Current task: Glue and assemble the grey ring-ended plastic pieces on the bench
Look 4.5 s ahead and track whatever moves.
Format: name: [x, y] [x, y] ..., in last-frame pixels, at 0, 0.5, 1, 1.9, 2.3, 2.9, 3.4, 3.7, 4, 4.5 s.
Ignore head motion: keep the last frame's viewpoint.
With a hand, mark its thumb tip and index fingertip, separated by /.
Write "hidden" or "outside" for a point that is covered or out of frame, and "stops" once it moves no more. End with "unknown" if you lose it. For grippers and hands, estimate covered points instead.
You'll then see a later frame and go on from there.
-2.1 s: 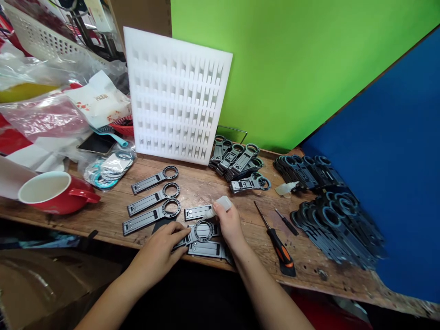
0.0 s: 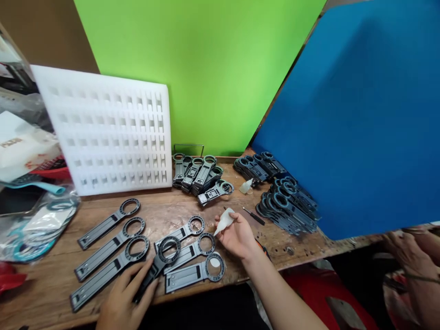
small white glue bottle: [225, 220] [244, 194] [241, 195] stops
white slotted foam tray: [111, 134] [111, 134] [111, 134] [111, 134] [104, 140] [121, 140] [127, 138] [130, 140] [135, 141] [136, 144]
grey ring-ended plastic piece: [155, 268] [158, 260] [161, 252] [166, 222] [172, 220] stops
right hand: [227, 212]/[223, 213] [242, 196]/[242, 194] unknown

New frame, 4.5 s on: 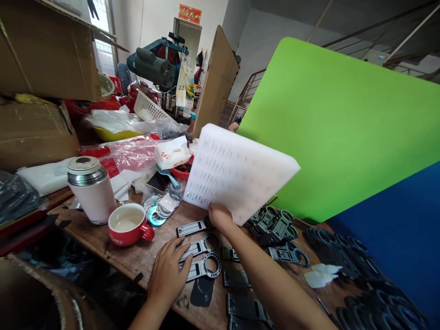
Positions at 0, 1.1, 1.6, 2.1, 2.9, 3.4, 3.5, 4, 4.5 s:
white slotted foam tray: [236, 175] [228, 171] [231, 175] [231, 175] [231, 175] [230, 177] [230, 177] [227, 177] [226, 182]
left hand: [188, 254]/[191, 244] [189, 253]/[191, 243] [197, 231]/[201, 227] [198, 232]/[203, 227] [204, 233]/[210, 230] [205, 232]/[212, 226] [205, 233]/[212, 225] [206, 234]/[213, 230] [205, 236]/[213, 228]
right hand: [210, 207]/[210, 212] [210, 209]/[206, 208] [214, 222]/[211, 221] [214, 220]/[210, 220] [222, 236]/[216, 231] [258, 190]/[265, 186] [256, 188]/[259, 184] [258, 215]/[266, 197] [255, 225]/[261, 209]

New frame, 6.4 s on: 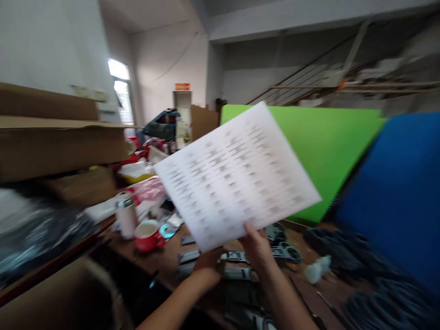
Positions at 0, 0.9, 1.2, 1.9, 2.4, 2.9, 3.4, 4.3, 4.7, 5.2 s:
thin metal ring: hidden hidden [188, 215] [190, 216] [202, 231] [209, 235] stops
thin metal ring: hidden hidden hidden hidden [196, 213] [193, 214] [210, 245] [210, 245] hidden hidden
left hand: [224, 261]/[229, 252] [228, 311]/[239, 293] [217, 273]/[225, 264] [183, 245]/[187, 241] [201, 216]/[203, 221] [200, 215]/[198, 219] [201, 253]/[203, 253] [201, 254]/[210, 251] [199, 255]/[208, 246] [189, 217]/[188, 212]
right hand: [245, 222]/[247, 209] outside outside/[171, 314] [190, 220]/[191, 221] [202, 224]/[201, 224] [213, 233]/[214, 234] [213, 241]/[213, 242] [217, 251]/[212, 249] [200, 222]/[197, 220] [201, 221]/[200, 223]

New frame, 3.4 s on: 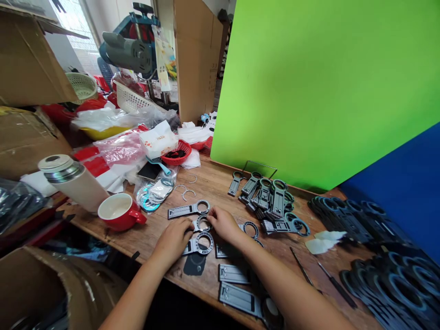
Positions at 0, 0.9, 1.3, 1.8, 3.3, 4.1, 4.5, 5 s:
thin metal ring: [189, 195] [189, 195] [187, 195] [178, 198] [203, 248] [205, 250] hidden hidden
left hand: [192, 232]/[195, 231] [192, 233]/[203, 228] [190, 234]/[202, 223] [173, 194]/[173, 185] [192, 265]/[194, 271] [192, 258]/[194, 267] [213, 249]/[218, 246] [236, 233]/[239, 226]
right hand: [208, 217]/[208, 217] [213, 229]/[207, 224] [191, 193]/[188, 190] [191, 197]/[191, 198] [208, 238]/[205, 239] [217, 256]/[210, 248] [230, 260]/[222, 249] [260, 227]/[257, 227]

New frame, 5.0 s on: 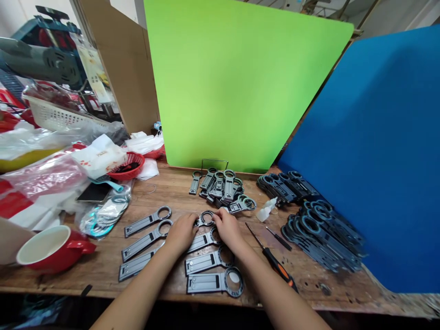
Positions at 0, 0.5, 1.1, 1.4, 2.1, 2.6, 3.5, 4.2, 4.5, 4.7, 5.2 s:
thin metal ring: hidden hidden hidden hidden hidden hidden [150, 193] [219, 235] stops
left hand: [197, 227]/[199, 220] [195, 227]/[197, 223] [199, 228]/[206, 223] [198, 229]/[207, 220] [165, 235]/[173, 223] [151, 266]/[164, 250] [155, 191]/[152, 191] [211, 251]/[215, 248] [203, 243]/[205, 242] [203, 245]/[208, 241] [205, 245]/[217, 241]
right hand: [215, 215]/[213, 216] [212, 212]/[210, 214] [216, 221]/[212, 220] [216, 223]/[213, 222] [229, 228]/[222, 221] [233, 234]/[229, 231] [232, 233]/[227, 231] [230, 238]/[224, 234] [224, 229]/[217, 227] [223, 227]/[216, 227] [232, 242]/[222, 236]

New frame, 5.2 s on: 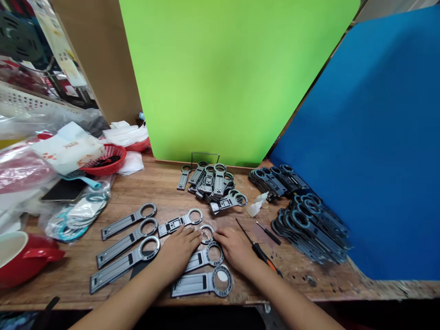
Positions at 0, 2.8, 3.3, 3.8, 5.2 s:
white slotted foam tray: hidden hidden hidden [74, 222] [120, 175]

